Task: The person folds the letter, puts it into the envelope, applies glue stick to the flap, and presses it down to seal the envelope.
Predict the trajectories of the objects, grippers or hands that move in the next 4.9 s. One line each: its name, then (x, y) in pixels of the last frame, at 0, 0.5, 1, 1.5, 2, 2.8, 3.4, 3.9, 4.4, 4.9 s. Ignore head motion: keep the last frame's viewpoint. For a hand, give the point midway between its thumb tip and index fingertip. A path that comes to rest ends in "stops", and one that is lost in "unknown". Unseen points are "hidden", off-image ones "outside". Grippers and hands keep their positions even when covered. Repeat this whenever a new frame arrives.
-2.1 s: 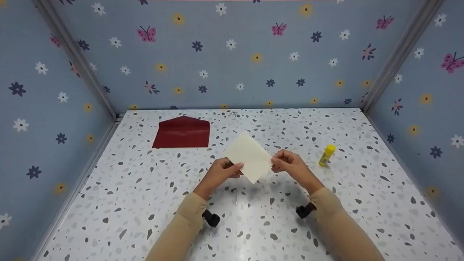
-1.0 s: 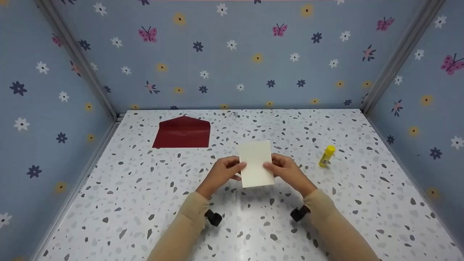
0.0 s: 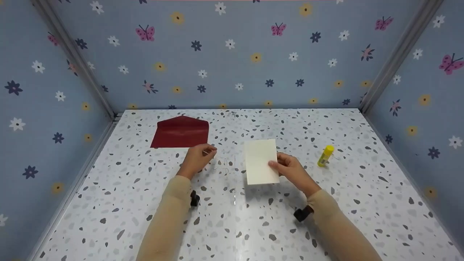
folded white paper letter: (262, 162) (263, 161) (262, 162) (262, 162) (263, 162) (264, 161) (267, 160) (270, 159) (273, 154) (276, 154)
dark red envelope: (181, 133) (181, 133) (181, 133) (183, 134) (185, 135) (203, 142) (218, 149) (233, 159) (238, 162) (238, 163)
left hand: (212, 148) (205, 143) (200, 141) unknown
right hand: (263, 155) (264, 156) (264, 156) (263, 156) (264, 156) (266, 155) (268, 153) (271, 153) (274, 148) (277, 147)

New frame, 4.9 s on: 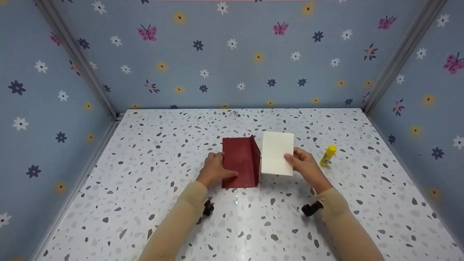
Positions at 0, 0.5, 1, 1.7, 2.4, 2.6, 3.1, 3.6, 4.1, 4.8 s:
folded white paper letter: (278, 154) (278, 153) (278, 154) (280, 155) (280, 156) (280, 155) (281, 153) (279, 147) (277, 138) (274, 137)
dark red envelope: (240, 162) (240, 162) (240, 162) (243, 162) (242, 161) (243, 162) (242, 162) (243, 161) (244, 154) (245, 152)
right hand: (279, 147) (280, 147) (280, 148) (282, 149) (281, 149) (282, 149) (283, 146) (280, 144) (276, 138) (275, 136)

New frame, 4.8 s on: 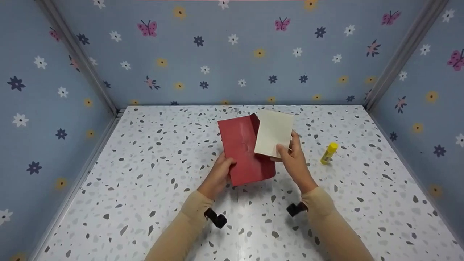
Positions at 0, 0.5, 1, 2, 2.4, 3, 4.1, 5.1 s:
folded white paper letter: (275, 134) (280, 134) (277, 138) (270, 146) (270, 146) (266, 148) (263, 150) (262, 151)
dark red envelope: (246, 149) (248, 149) (249, 150) (253, 151) (254, 153) (252, 154) stops
right hand: (276, 133) (279, 136) (277, 139) (266, 145) (269, 143) (269, 146) (262, 146) (259, 149)

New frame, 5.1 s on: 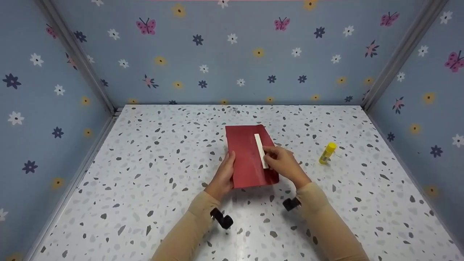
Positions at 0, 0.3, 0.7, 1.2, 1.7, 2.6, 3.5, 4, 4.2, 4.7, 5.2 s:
dark red envelope: (252, 156) (252, 155) (253, 156) (254, 156) (254, 156) (248, 152) (241, 141) (242, 142) (244, 147) (251, 153) (253, 157)
left hand: (230, 146) (229, 145) (231, 145) (232, 145) (235, 145) (234, 148) (227, 139) (229, 140) (224, 141) (212, 140) (214, 145)
right hand: (258, 148) (257, 149) (255, 148) (256, 148) (257, 148) (264, 144) (260, 160) (261, 161) (265, 162) (273, 164) (279, 160)

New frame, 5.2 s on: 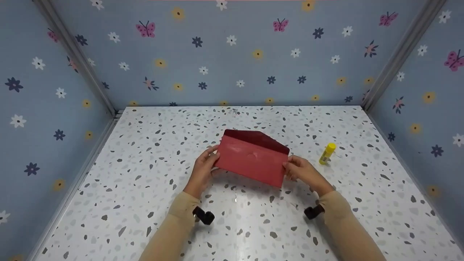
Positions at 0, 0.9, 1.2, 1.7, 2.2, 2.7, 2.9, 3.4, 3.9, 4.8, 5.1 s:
left hand: (214, 146) (219, 158) (220, 161) (219, 163) stops
right hand: (278, 161) (281, 153) (279, 155) (277, 158) (276, 159) (276, 160) (276, 160) (276, 161) (277, 158) (311, 127) (322, 126)

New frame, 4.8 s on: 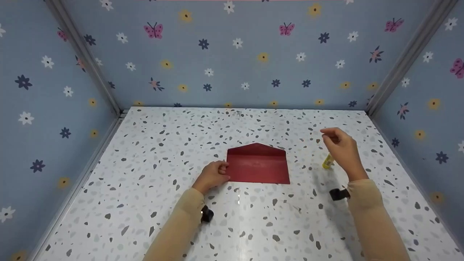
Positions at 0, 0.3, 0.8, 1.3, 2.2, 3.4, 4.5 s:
yellow glue stick: (329, 159) (329, 159) (329, 159) (331, 158) (324, 159) (300, 164) (278, 176)
left hand: (224, 168) (224, 168) (224, 168) (224, 168) (224, 164) (247, 157) (264, 169)
right hand: (316, 130) (326, 130) (326, 140) (322, 152) (314, 152) (289, 159) (266, 173)

